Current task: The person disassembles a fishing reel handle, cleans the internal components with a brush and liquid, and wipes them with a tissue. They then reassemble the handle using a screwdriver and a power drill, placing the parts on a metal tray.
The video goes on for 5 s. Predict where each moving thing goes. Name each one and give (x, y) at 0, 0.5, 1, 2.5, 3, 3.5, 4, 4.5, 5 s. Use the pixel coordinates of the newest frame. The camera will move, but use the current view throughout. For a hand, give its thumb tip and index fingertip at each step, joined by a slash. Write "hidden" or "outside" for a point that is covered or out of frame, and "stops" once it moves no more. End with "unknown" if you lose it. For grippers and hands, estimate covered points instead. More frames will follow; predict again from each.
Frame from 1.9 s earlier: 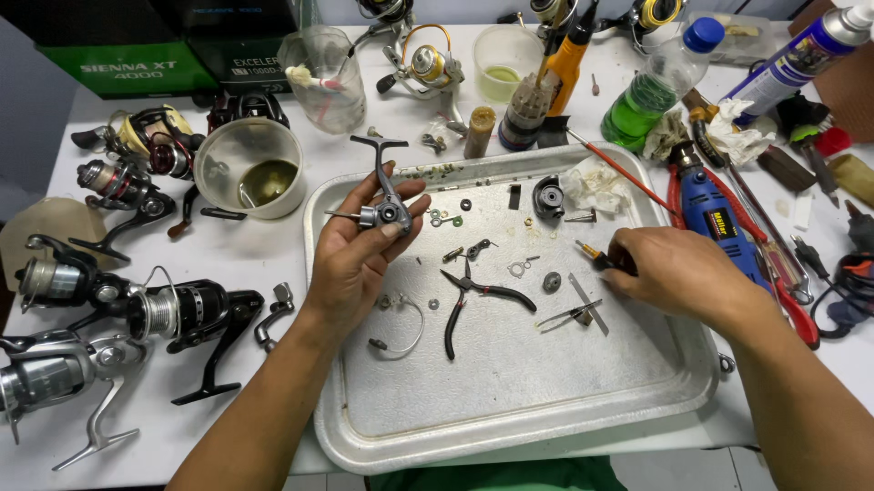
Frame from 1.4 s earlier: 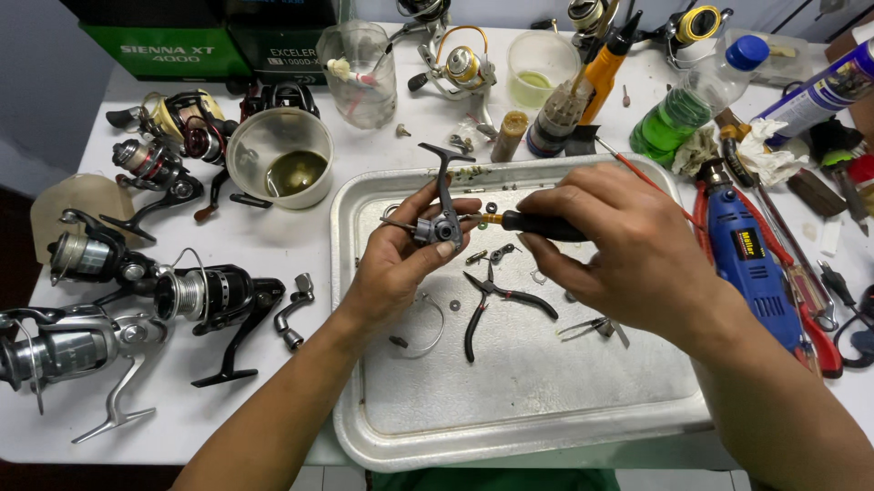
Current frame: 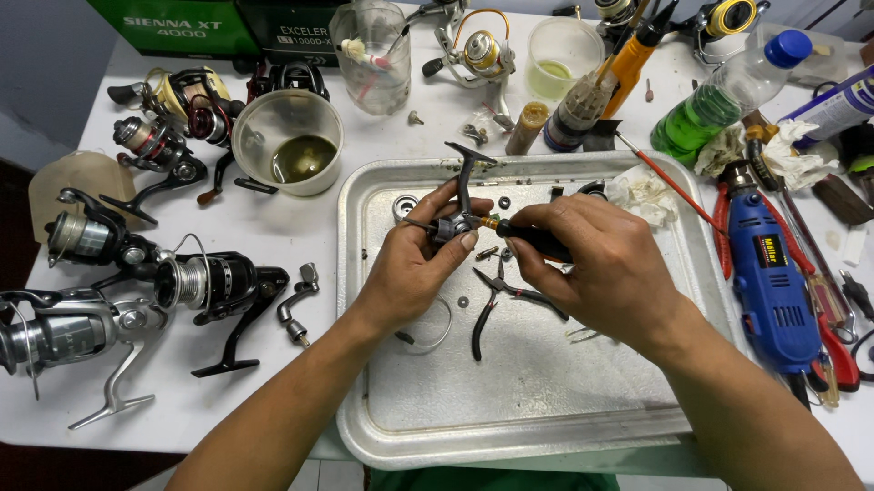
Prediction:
gray fishing reel body: (457, 224) (454, 224) (452, 224) (453, 222) (447, 219) (453, 224) (454, 223) (447, 220) (435, 212)
black and orange screwdriver: (526, 233) (522, 234) (514, 237) (520, 230) (510, 226) (517, 231) (519, 227) (512, 225) (501, 224)
left hand: (473, 236)/(471, 179) (474, 236)/(466, 179) (470, 237)/(463, 180) (472, 238)/(463, 178) (466, 233)/(455, 173) (471, 240)/(463, 179) (471, 239)/(464, 178) (465, 233)/(457, 174) (454, 227)/(446, 163)
right hand: (510, 242)/(516, 223) (504, 253)/(551, 232) (499, 256)/(566, 253) (515, 245)/(549, 224) (513, 246)/(544, 226) (512, 250)/(557, 240) (521, 245)/(544, 211) (517, 237)/(549, 231) (514, 247)/(541, 222)

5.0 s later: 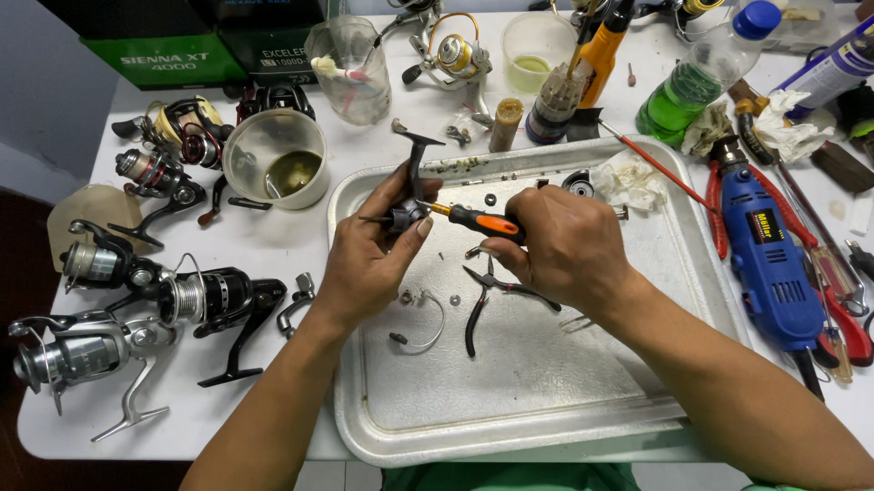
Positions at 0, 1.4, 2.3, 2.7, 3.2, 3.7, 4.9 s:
gray fishing reel body: (408, 213) (422, 223) (435, 236) (440, 239) (446, 242) (421, 213) (419, 217)
black and orange screwdriver: (474, 220) (471, 233) (484, 249) (478, 243) (487, 246) (496, 230) (469, 250)
left hand: (428, 226)/(415, 164) (438, 233)/(432, 166) (448, 244)/(445, 183) (454, 253)/(448, 188) (459, 252)/(459, 186) (422, 221)/(421, 164) (432, 225)/(428, 171)
right hand: (486, 241)/(514, 214) (475, 239)/(459, 220) (473, 227)/(471, 236) (468, 250)/(472, 239) (471, 237)/(476, 243) (490, 238)/(477, 217) (463, 253)/(457, 235)

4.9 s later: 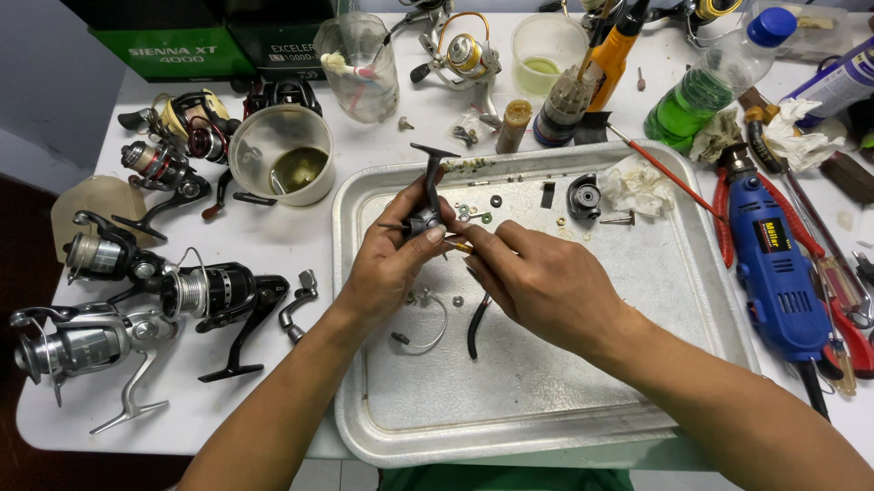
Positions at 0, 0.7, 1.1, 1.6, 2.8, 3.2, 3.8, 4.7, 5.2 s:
gray fishing reel body: (427, 218) (435, 222) (436, 224) (442, 229) (436, 237) (429, 243) (432, 244) (440, 246) (441, 246)
black and orange screwdriver: (478, 252) (481, 253) (482, 255) (480, 260) (498, 259) (468, 269) (463, 258) (476, 255) (477, 255)
left hand: (440, 227)/(438, 171) (446, 233)/(441, 178) (449, 235)/(444, 182) (455, 242)/(456, 189) (428, 232)/(461, 197) (413, 205)/(448, 233) (410, 204)/(442, 227) (425, 210)/(458, 224) (429, 213)/(459, 227)
right hand: (472, 256)/(466, 238) (480, 253)/(498, 257) (481, 253)/(498, 256) (478, 259)/(496, 265) (478, 271)/(473, 244) (465, 268)/(453, 259) (465, 259)/(458, 245) (478, 251)/(479, 250) (476, 252)/(478, 248)

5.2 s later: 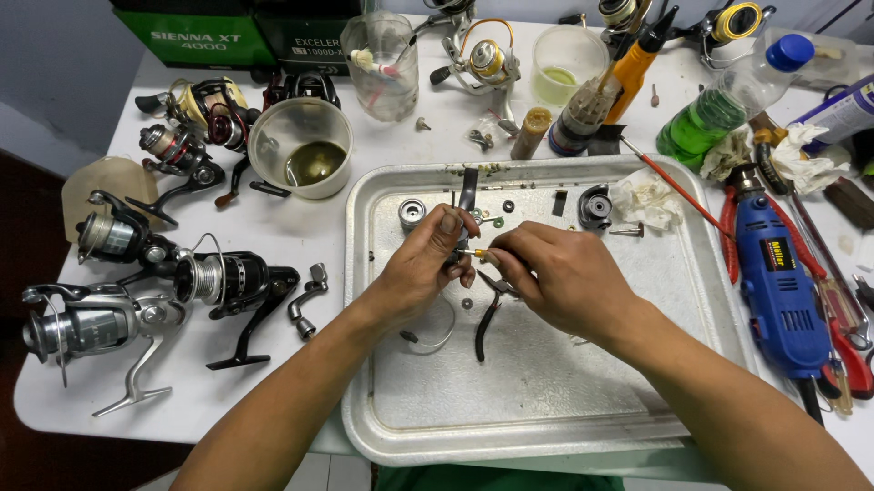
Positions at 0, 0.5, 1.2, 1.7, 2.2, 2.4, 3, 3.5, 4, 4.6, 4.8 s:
black and orange screwdriver: (494, 256) (512, 258) (505, 257) (505, 261) (493, 258) (493, 273) (491, 273) (502, 273) (485, 264) (483, 266) (495, 271)
left hand: (450, 212)/(477, 228) (456, 217)/(482, 232) (450, 212)/(479, 226) (454, 216)/(479, 229) (446, 213)/(476, 227) (452, 226)/(476, 230) (457, 236)/(480, 237) (451, 227)/(475, 234) (448, 223)/(477, 234) (456, 222)/(484, 242) (462, 224)/(485, 239)
right hand: (494, 253)/(495, 250) (487, 267)/(495, 240) (493, 263)/(500, 252) (492, 264)/(500, 260) (488, 258)/(495, 255) (487, 264)/(486, 259) (486, 261)/(483, 260) (479, 276)/(480, 272) (488, 268)/(485, 260) (483, 262)/(490, 264) (484, 266)/(487, 277)

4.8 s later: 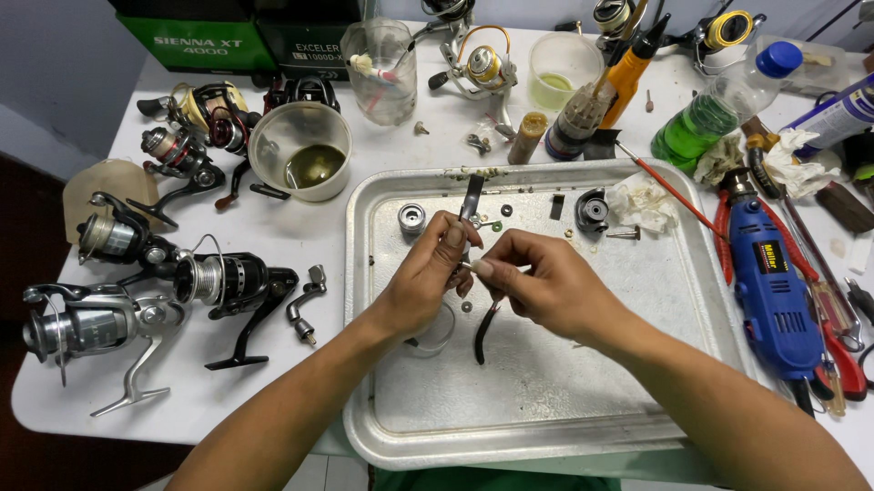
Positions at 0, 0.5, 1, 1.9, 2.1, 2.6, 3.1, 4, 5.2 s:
gray fishing reel body: (462, 245) (460, 252) (458, 250) (460, 252) (464, 242) (466, 250) (464, 236) (442, 246) (452, 251)
black and orange screwdriver: (492, 271) (500, 273) (509, 274) (477, 270) (513, 276) (478, 275) (514, 277) (488, 270) (476, 281)
left hand: (459, 225)/(482, 241) (448, 225)/(477, 245) (443, 226)/(475, 243) (449, 223)/(479, 245) (462, 235)/(480, 248) (455, 234)/(483, 251) (468, 241)/(481, 252) (421, 202)/(460, 226) (432, 214)/(466, 237)
right hand: (481, 266)/(484, 278) (492, 264)/(485, 263) (478, 283)/(492, 262) (479, 275)/(478, 272) (477, 275)/(485, 281) (482, 275)/(488, 278) (477, 279)/(487, 289) (487, 269)/(472, 269) (479, 286)/(473, 283)

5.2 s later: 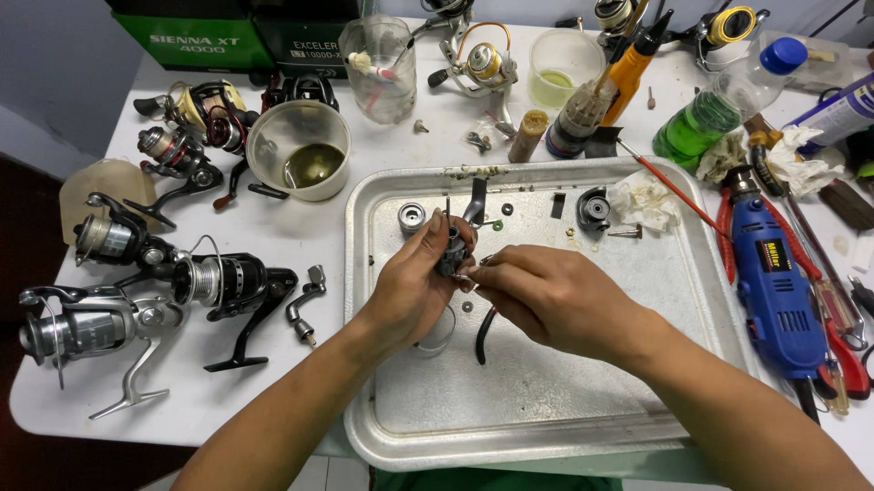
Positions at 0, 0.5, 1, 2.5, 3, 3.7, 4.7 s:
gray fishing reel body: (453, 250) (455, 248) (445, 237) (440, 232) (444, 234) (444, 235) (447, 241)
black and orange screwdriver: (478, 280) (492, 279) (486, 273) (493, 275) (498, 283) (482, 271) (485, 282)
left hand: (433, 212)/(467, 236) (440, 216)/(471, 236) (468, 236)/(466, 230) (456, 223)/(458, 222) (461, 228)/(467, 226) (463, 235)/(467, 232) (467, 244)/(460, 234)
right hand: (481, 285)/(475, 282) (480, 284)/(486, 282) (484, 275)/(482, 269) (490, 280)/(484, 269) (479, 303)/(483, 267) (483, 267)/(485, 272) (477, 266)/(473, 274)

